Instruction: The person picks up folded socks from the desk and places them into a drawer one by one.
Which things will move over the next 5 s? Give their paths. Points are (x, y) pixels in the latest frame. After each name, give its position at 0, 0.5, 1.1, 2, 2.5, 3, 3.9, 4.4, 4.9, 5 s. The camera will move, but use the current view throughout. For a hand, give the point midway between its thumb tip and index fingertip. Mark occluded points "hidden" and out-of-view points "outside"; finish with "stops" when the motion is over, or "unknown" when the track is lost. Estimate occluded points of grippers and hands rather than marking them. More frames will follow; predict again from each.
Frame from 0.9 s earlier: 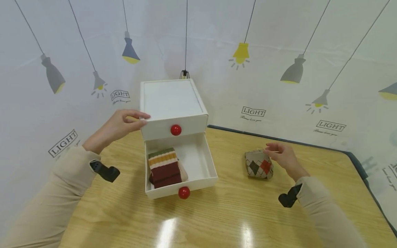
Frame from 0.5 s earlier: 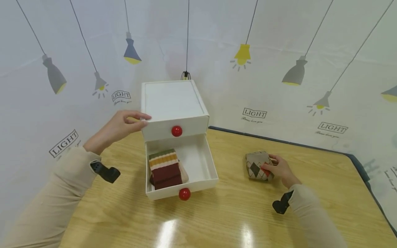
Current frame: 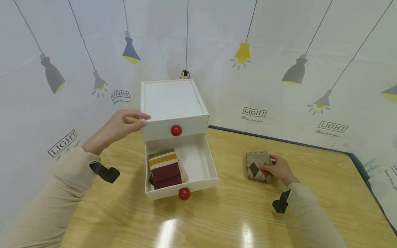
folded beige argyle socks: (259, 166) (260, 168) (261, 169) (221, 156) (197, 160) (193, 160) stops
right hand: (261, 159) (261, 160) (263, 160) (223, 143) (203, 146) (196, 145) (193, 147) (193, 148) (196, 152) (197, 151)

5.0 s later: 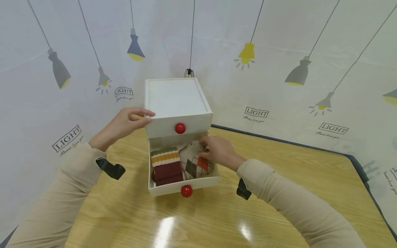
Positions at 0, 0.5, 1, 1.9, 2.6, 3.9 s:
white drawer with red knob: (184, 171) (184, 171) (184, 171) (182, 166) (181, 152) (178, 143)
right hand: (199, 150) (201, 148) (197, 185) (185, 183) (184, 160) (182, 144)

